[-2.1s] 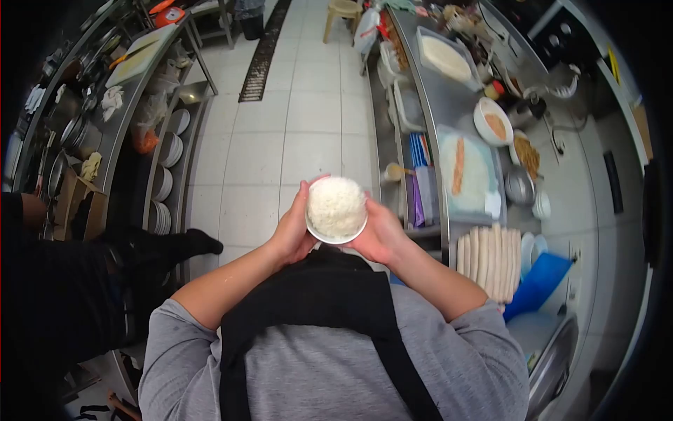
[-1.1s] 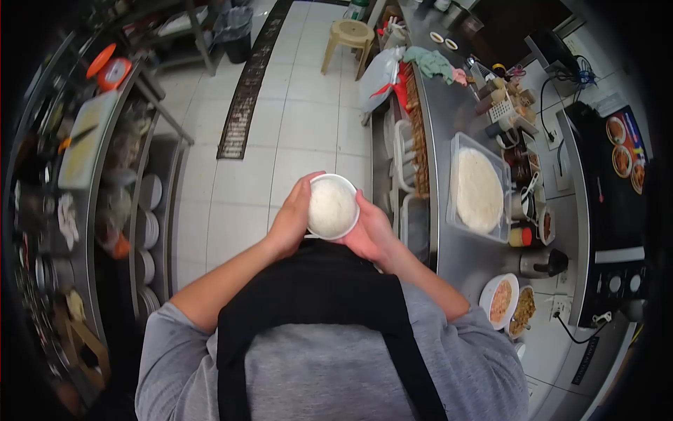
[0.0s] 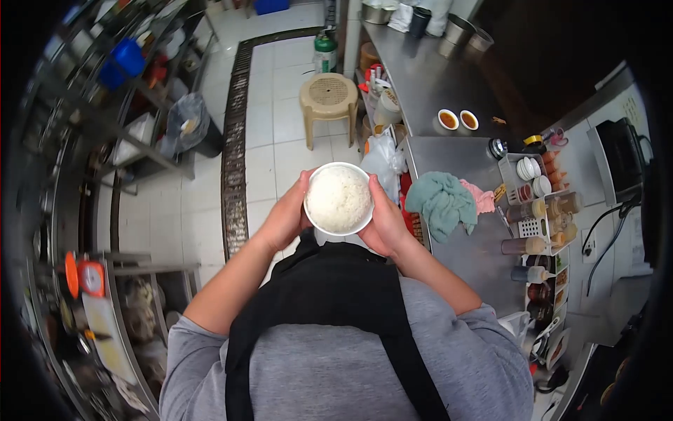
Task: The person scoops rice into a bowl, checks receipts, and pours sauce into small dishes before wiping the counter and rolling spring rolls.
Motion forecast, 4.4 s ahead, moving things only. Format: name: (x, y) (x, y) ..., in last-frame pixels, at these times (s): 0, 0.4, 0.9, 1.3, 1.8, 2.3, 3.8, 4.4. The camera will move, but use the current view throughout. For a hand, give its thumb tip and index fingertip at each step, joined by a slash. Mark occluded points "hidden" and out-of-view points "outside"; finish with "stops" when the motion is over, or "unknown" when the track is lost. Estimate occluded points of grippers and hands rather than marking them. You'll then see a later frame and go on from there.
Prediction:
white bowl of rice: (339, 198) (359, 118) (413, 70) (443, 58) (472, 63) (478, 65) stops
large squeeze bottle of brown sauce: hidden hidden (555, 209) (555, 209) (555, 209) (555, 209) (560, 202) (564, 169)
left hand: (306, 172)/(331, 172) (342, 92)/(359, 111) (408, 51)/(410, 68) (439, 40)/(439, 54) (458, 47)/(459, 55) (466, 39)/(472, 56) (422, 60)/(428, 59) (424, 61)/(429, 59)
right hand: (372, 176)/(346, 173) (405, 127)/(399, 128) (515, 159)/(518, 156) (532, 166)/(533, 171) (526, 101)/(529, 100) (493, 73)/(488, 73) (554, 178)/(564, 191) (560, 135)/(574, 149)

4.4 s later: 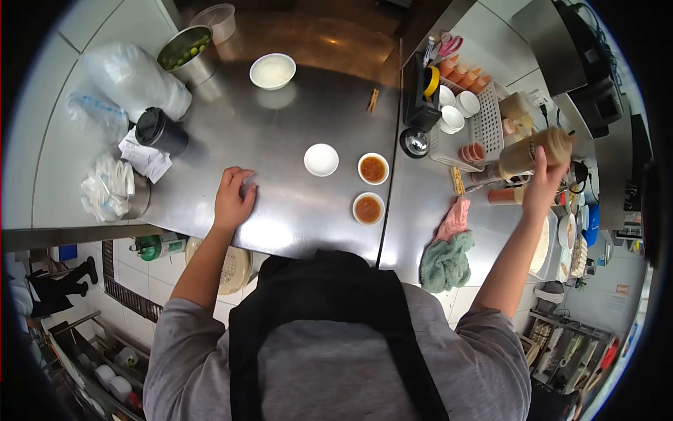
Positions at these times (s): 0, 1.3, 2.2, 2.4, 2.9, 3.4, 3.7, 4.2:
large squeeze bottle of brown sauce: (533, 154) (369, 165) (368, 167) (374, 184) (435, 171) (433, 169) (432, 171) (427, 172)
right hand: (529, 144)/(545, 136) (334, 184)/(349, 153) (336, 176)/(357, 153) (350, 175)/(364, 151) (424, 164)/(453, 152) (427, 160)/(453, 151) (421, 166)/(449, 154) (412, 173)/(443, 157)

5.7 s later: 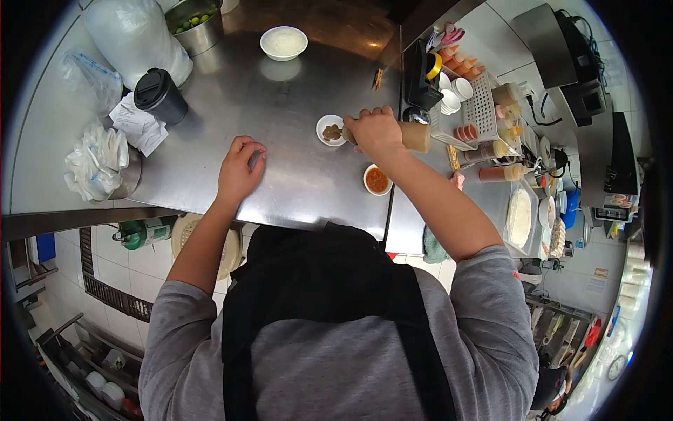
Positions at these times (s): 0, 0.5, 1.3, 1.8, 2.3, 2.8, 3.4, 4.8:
small white sauce dish: (331, 131) (331, 131) (331, 131) (331, 131) (331, 131) (331, 131) (331, 131) (379, 107)
large squeeze bottle of brown sauce: (391, 136) (392, 137) (393, 138) (389, 143) (390, 156) (388, 151) (372, 152) (513, 126)
right hand: (362, 145)/(355, 124) (360, 145)/(354, 124) (362, 147)/(356, 125) (358, 152)/(360, 126) (355, 162)/(363, 136) (357, 157)/(362, 133) (358, 135)/(378, 113) (505, 124)/(520, 127)

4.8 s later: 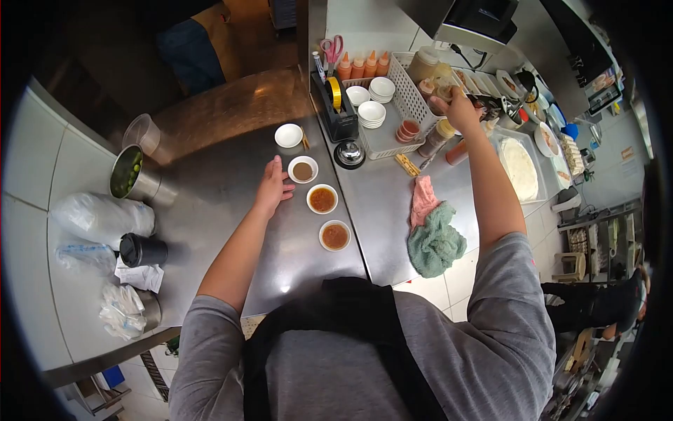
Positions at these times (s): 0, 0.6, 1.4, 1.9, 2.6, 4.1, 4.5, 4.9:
green cloth: (435, 241) (452, 240) (464, 230) (476, 172) (469, 181) (486, 242) (426, 209) (414, 188)
pink cloth: (424, 200) (424, 200) (444, 208) (458, 202) (458, 202) (458, 202) (423, 182) (422, 209)
squeeze bottle of red sauce: (457, 153) (457, 153) (457, 153) (457, 153) (465, 143) (447, 139) stops
clear squeeze bottle with white cap: hidden (482, 133) (482, 133) (482, 133) (485, 129) (463, 136) stops
thin silver pen: (428, 160) (428, 160) (428, 160) (433, 156) (416, 191) (433, 165) (444, 169) hidden
wooden clothespin: (406, 165) (406, 165) (406, 165) (406, 165) (391, 169) hidden (405, 175) hidden
left hand: (277, 157)/(279, 160) (328, 151)/(328, 136) (429, 238)/(436, 227) (437, 176)/(439, 169) (406, 195)/(412, 188) (421, 173)/(424, 161) (429, 203)/(428, 195) (403, 186)/(410, 180)
right hand: (432, 101)/(451, 90) (432, 226)/(435, 217) (460, 209)/(477, 203) (474, 153)/(483, 142) (462, 156)/(487, 137) (500, 228)/(494, 227) (455, 201)/(445, 193) (450, 323)/(453, 318)

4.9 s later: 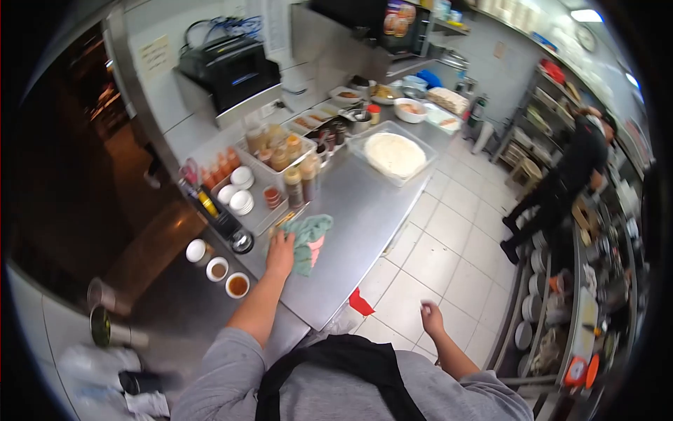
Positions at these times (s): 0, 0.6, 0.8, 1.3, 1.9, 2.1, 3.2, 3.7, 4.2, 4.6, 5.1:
left hand: (287, 240)/(290, 232) (292, 239)/(285, 235) (291, 239)/(284, 235) (357, 206)/(353, 189) (466, 143)/(469, 139) (461, 141)/(462, 138) (445, 134)/(443, 129) (453, 125)/(451, 120) (459, 115)/(457, 113) (458, 117)/(455, 114) (459, 125)/(457, 123)
right hand: (421, 312)/(422, 307) (411, 334)/(413, 331) (430, 308)/(427, 302) (505, 328)/(504, 328) (515, 238)/(514, 240) (508, 217)/(507, 220) (428, 115)/(420, 113) (433, 102)/(429, 99) (456, 119)/(453, 115) stops

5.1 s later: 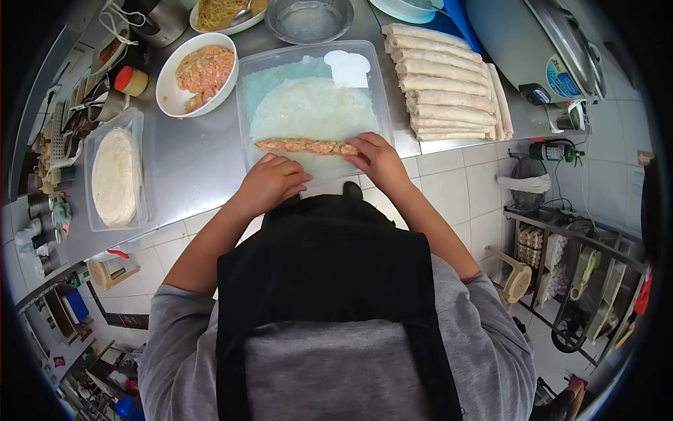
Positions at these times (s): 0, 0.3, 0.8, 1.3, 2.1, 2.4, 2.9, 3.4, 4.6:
left hand: (304, 192)/(308, 179) (302, 163)/(308, 160) (319, 124)/(323, 111) (324, 153)/(331, 136) (323, 161)/(331, 144) (312, 165)/(315, 148) (286, 176)/(288, 155) (278, 159)/(280, 149) (304, 133)/(306, 97)
right hand: (350, 161)/(348, 140) (355, 160)/(356, 135) (357, 136)/(359, 122) (329, 98)/(318, 94) (348, 162)/(345, 148) (351, 164)/(350, 149) (359, 163)/(355, 148) (359, 148)/(353, 137) (314, 134)/(319, 93)

